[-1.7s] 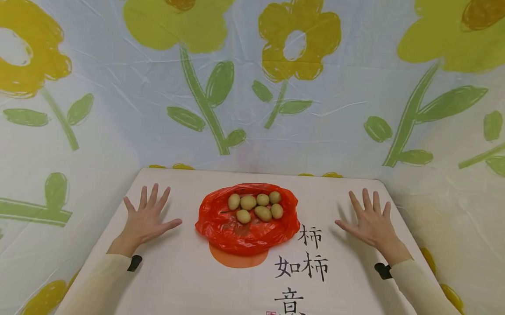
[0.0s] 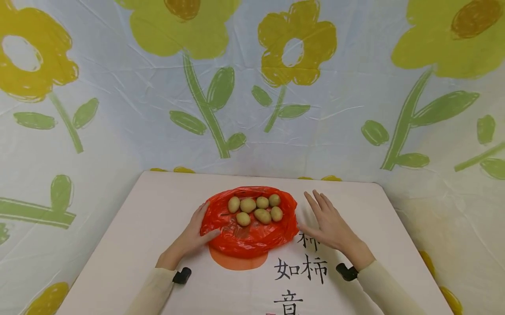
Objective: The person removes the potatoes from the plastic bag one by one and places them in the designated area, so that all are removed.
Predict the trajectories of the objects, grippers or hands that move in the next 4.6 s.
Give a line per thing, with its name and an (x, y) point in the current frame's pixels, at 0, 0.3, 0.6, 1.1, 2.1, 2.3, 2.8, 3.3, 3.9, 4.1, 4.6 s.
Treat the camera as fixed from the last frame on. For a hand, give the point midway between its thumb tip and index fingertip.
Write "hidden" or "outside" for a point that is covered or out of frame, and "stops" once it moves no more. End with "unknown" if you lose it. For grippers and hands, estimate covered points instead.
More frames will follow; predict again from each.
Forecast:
right hand: (304, 210) (294, 209) (287, 207) (271, 199) (245, 194) (242, 194) (238, 197) (237, 201) (233, 201) stops

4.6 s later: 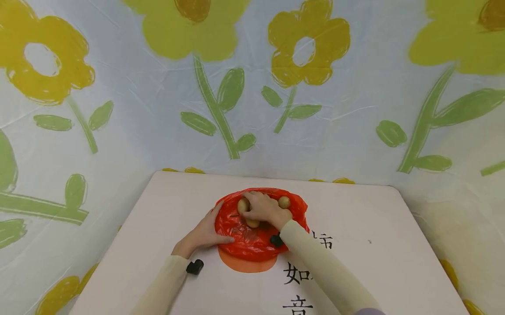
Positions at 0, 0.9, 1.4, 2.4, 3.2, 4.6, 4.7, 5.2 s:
small yellow potato: (243, 207) (243, 207) (244, 202) (260, 200) (269, 200) (303, 197) (307, 198) (319, 202)
right hand: (241, 205) (242, 206) (242, 204) (259, 202) (267, 202) (304, 198) (307, 199) (320, 203)

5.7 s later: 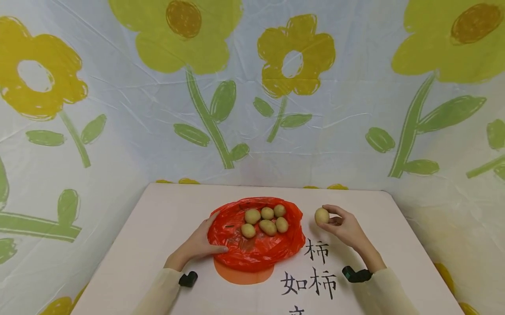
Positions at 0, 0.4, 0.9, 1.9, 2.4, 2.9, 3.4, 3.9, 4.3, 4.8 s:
small yellow potato: (321, 216) (322, 220) (324, 223) (324, 226) stops
right hand: (323, 217) (324, 221) (326, 224) (326, 226) (325, 227) (326, 227) (328, 228) (328, 227) (328, 219) (319, 211)

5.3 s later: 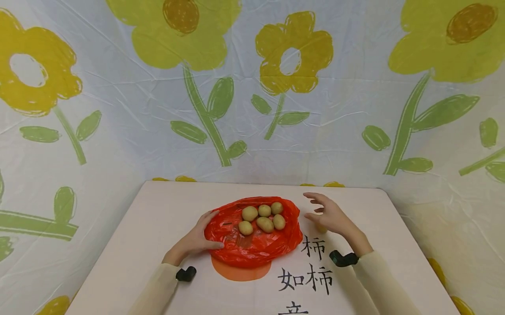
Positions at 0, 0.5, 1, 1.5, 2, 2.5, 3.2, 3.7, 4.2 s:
right hand: (306, 206) (296, 203) (283, 200) (271, 201) (261, 203) (255, 205) (250, 207) (249, 210) (249, 213)

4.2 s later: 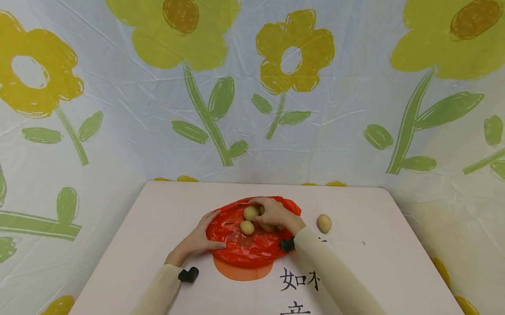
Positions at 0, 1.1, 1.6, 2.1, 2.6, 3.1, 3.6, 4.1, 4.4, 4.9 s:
small yellow potato: (251, 214) (251, 214) (251, 210) (253, 207) (261, 204) (277, 202) (297, 202) (313, 204) (321, 208) (333, 214)
right hand: (250, 213) (250, 215) (250, 211) (253, 208) (262, 205) (278, 204) (300, 203) (316, 206) (323, 209) (336, 215)

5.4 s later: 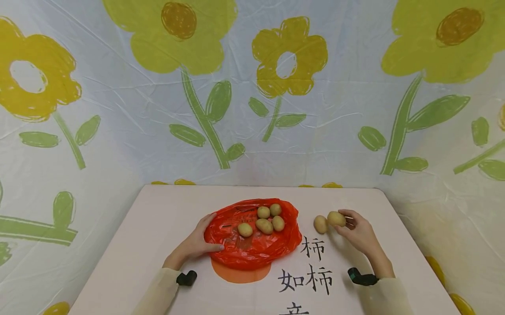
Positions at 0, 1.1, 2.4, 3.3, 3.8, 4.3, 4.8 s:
right hand: (339, 220) (340, 226) (340, 221) (316, 203) (291, 198) (265, 199) (249, 207)

